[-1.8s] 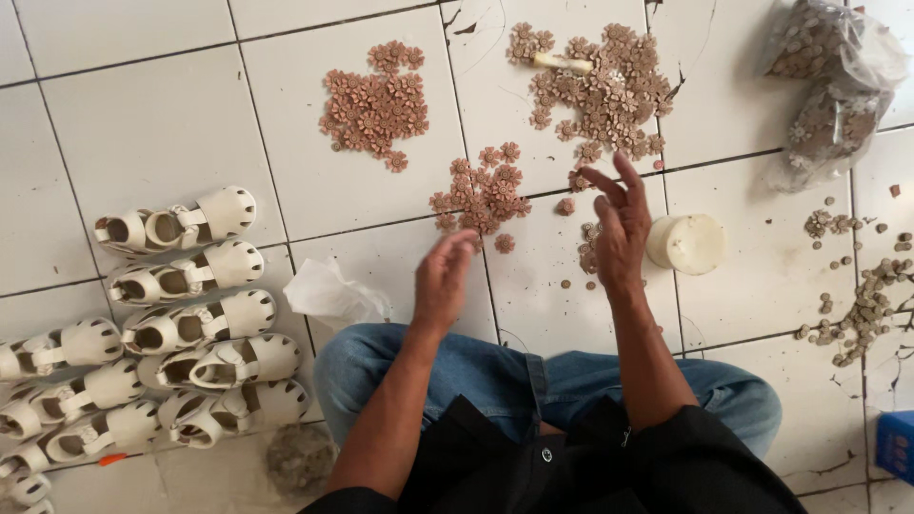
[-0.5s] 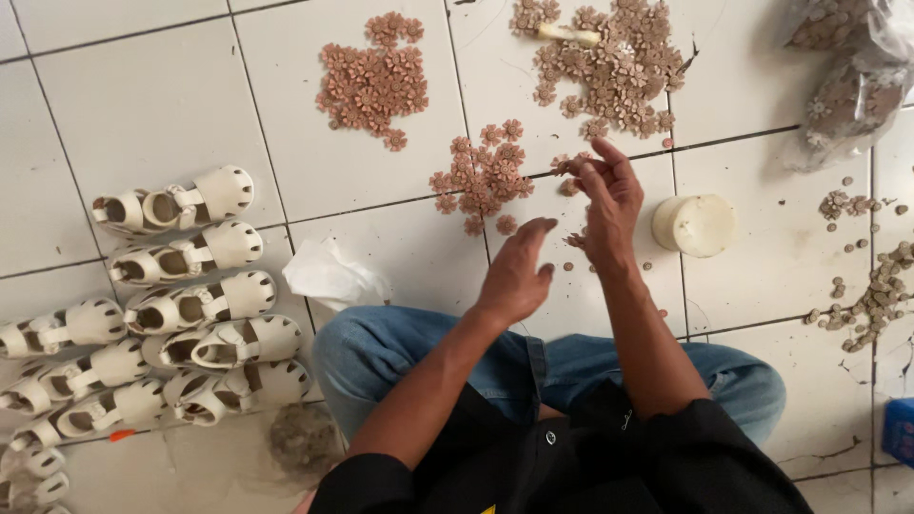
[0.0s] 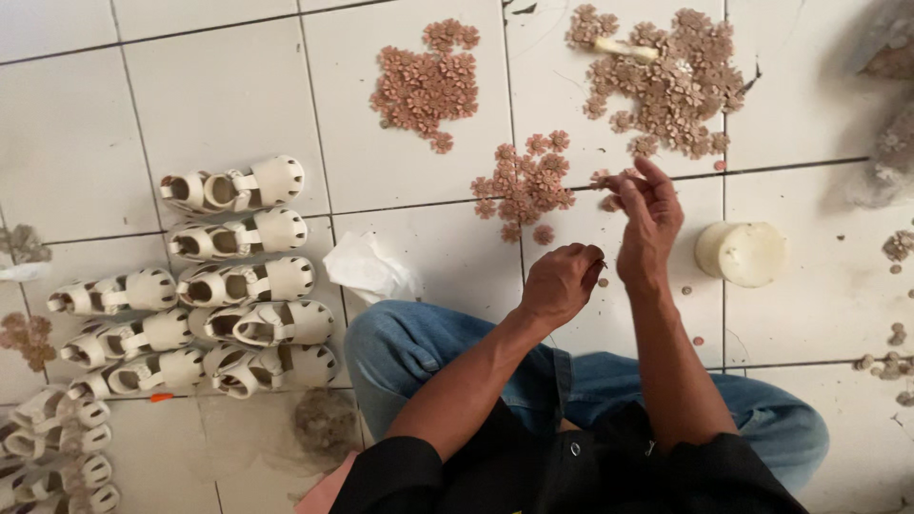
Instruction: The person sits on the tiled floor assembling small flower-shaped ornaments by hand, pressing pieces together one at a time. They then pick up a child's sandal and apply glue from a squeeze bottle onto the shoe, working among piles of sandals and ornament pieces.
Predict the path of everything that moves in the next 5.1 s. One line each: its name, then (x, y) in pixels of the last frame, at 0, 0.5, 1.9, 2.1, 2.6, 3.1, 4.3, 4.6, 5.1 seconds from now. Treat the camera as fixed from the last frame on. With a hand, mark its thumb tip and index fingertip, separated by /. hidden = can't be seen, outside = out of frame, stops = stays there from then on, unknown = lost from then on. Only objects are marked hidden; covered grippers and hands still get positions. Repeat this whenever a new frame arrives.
small pink flower ornament: hidden hidden hidden hidden hidden (602, 202) (577, 192) (573, 204) (581, 215)
small dark pin tool: (601, 263) (583, 257) (582, 254) (581, 253) hidden hidden hidden hidden hidden
left hand: (601, 265)/(599, 261) (583, 261)/(580, 258) (583, 258)/(583, 254) (581, 257)/(581, 254) (582, 192)/(557, 165) (602, 196)/(579, 163) (561, 187)/(572, 182) (555, 198)/(569, 193) (549, 204)/(578, 204)
right hand: (625, 172)/(636, 146) (598, 165)/(603, 121) (592, 167)/(598, 112) (590, 174)/(598, 117) (598, 194)/(614, 140) (611, 223)/(620, 178) (631, 149)/(657, 87) (641, 154)/(647, 100) (632, 174)/(597, 160)

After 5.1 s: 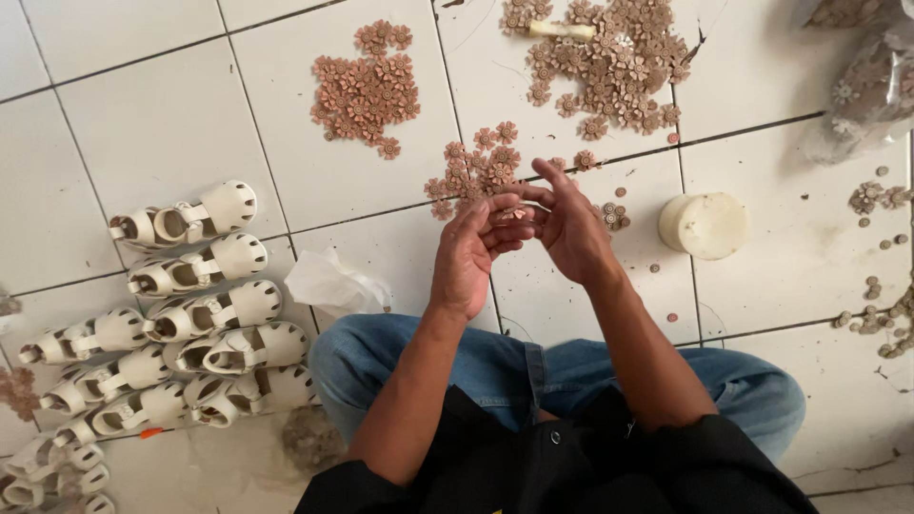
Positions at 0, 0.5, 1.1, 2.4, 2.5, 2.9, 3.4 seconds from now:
small pink flower ornament: (514, 214) (514, 229) (496, 233) (493, 239) (492, 240) (505, 266) hidden
left hand: (479, 207)/(511, 202) (474, 219)/(508, 215) (466, 226)/(493, 222) (463, 219)/(475, 208) (473, 221)/(487, 213) (531, 287)/(526, 239) (504, 397)/(513, 315)
right hand: (562, 166)/(530, 153) (533, 206)/(541, 168) (544, 205)/(548, 166) (557, 243)/(572, 217) (556, 256)/(562, 242) (532, 338)/(532, 279) (535, 486)/(504, 403)

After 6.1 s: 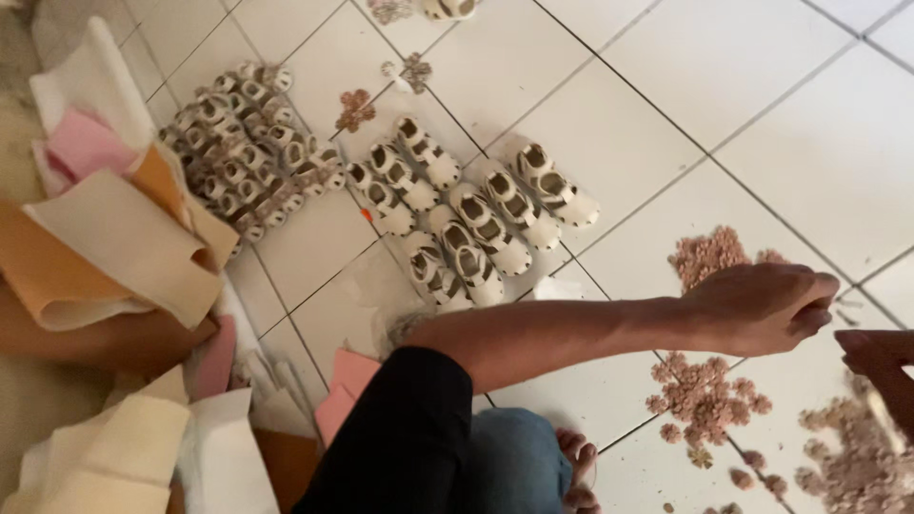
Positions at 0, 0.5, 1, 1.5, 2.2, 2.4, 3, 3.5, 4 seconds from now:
small white glue squeeze bottle: (396, 77) (396, 77) (396, 77) (417, 70) (557, 88) (692, 104) hidden hidden hidden
left hand: (827, 321)/(801, 331) (653, 141)/(650, 104) (421, 158)/(390, 132) (411, 195)/(388, 181) (503, 100)/(482, 58) (603, 97)/(598, 38) unknown

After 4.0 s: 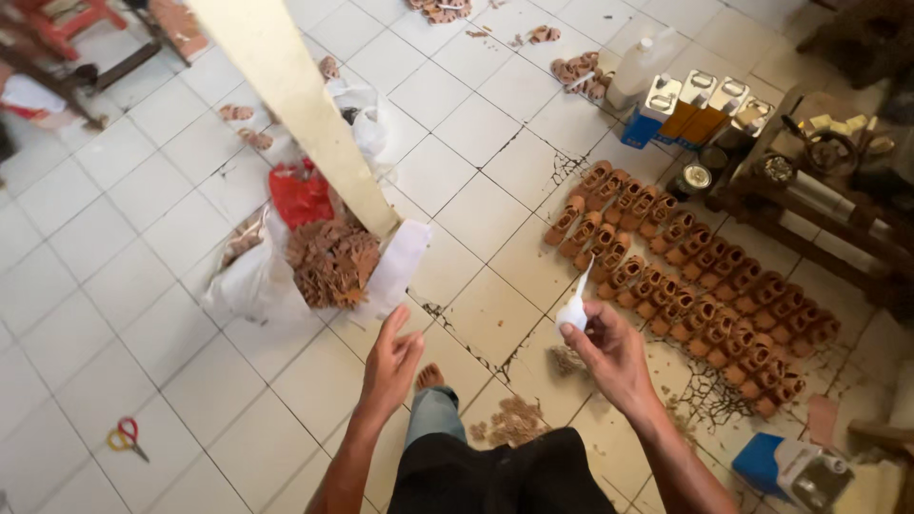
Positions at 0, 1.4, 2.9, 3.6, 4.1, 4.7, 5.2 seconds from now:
small white glue squeeze bottle: (573, 311) outside outside outside outside (531, 3) (531, 3)
left hand: (420, 340)/(403, 306) outside outside outside outside/(540, 0) (559, 7)/(544, 11) outside
right hand: (568, 329)/(569, 316) outside outside outside outside outside outside

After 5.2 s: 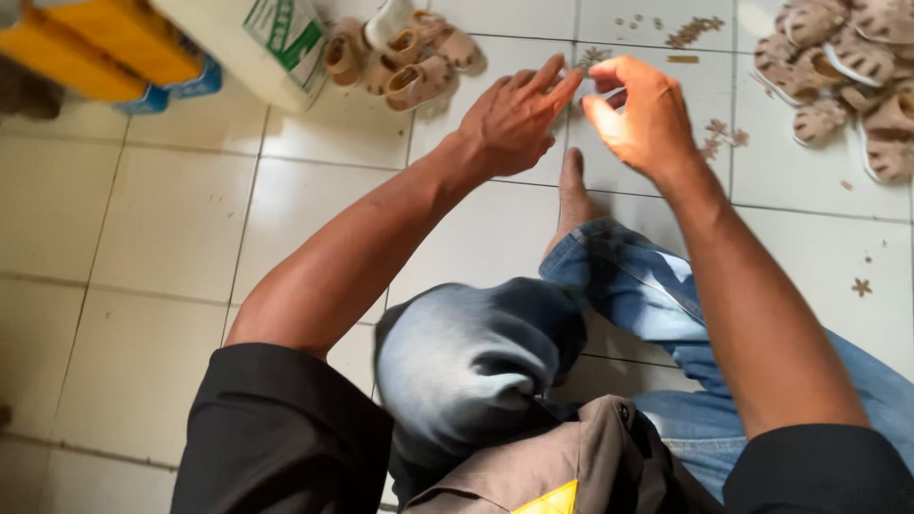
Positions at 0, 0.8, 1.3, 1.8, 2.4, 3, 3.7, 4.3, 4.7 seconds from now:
small white glue squeeze bottle: (672, 81) (672, 81) (672, 81) (672, 81) (672, 81) (672, 81) (672, 81) (651, 66) (625, 65)
tan child's sandal with flowers: (553, 88) (553, 88) (553, 88) (543, 69) (625, 71) (585, 129) (832, 136) (822, 123) (815, 113)
plain tan child's sandal: (420, 83) (420, 83) (420, 83) (420, 83) (420, 83) (420, 83) (420, 83) (412, 49) (450, 55)
left hand: (547, 147)/(582, 66) (341, 192)/(307, 179) (519, 87)/(515, 71) (559, 82)/(535, 64) (578, 143)/(558, 75) (558, 149)/(564, 125) (491, 125)/(486, 119) (401, 83)/(384, 40) (437, 56)/(442, 57)
right hand: (586, 97)/(598, 69) (638, 46)/(644, 31) (630, 98)/(631, 80) (638, 107)/(644, 100) (654, 112)/(624, 93) (650, 121)/(631, 110) (785, 153)/(836, 163) (622, 82)/(654, 65) (606, 86)/(612, 89)

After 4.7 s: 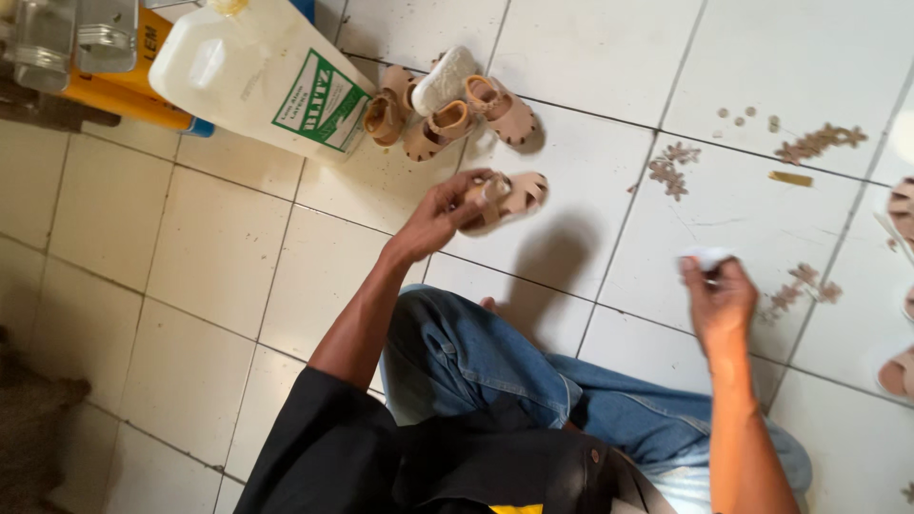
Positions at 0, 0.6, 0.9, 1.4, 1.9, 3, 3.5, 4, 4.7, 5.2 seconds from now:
small white glue squeeze bottle: (707, 261) (686, 273) (676, 268) stops
plain tan child's sandal: (503, 201) (528, 322) (541, 354) (595, 367) (576, 402) (599, 377) (595, 366) (605, 350) (623, 375) (620, 373)
left hand: (488, 200)/(497, 189) (487, 314)/(483, 321) (499, 335)/(497, 341) (580, 355)/(571, 327) (583, 341)/(593, 339) (609, 320)/(598, 324) (605, 300)/(624, 300) (591, 288)/(637, 285) (619, 332)/(634, 299) (616, 342)/(631, 302)
right hand: (681, 254)/(689, 256) (662, 251)/(681, 253) (664, 280)/(684, 266) (616, 403)/(615, 350) (600, 367)/(606, 349) (604, 403)/(607, 401) (668, 378)/(675, 353) (656, 393)/(663, 368) (670, 409)/(689, 402) (654, 394)/(669, 373)

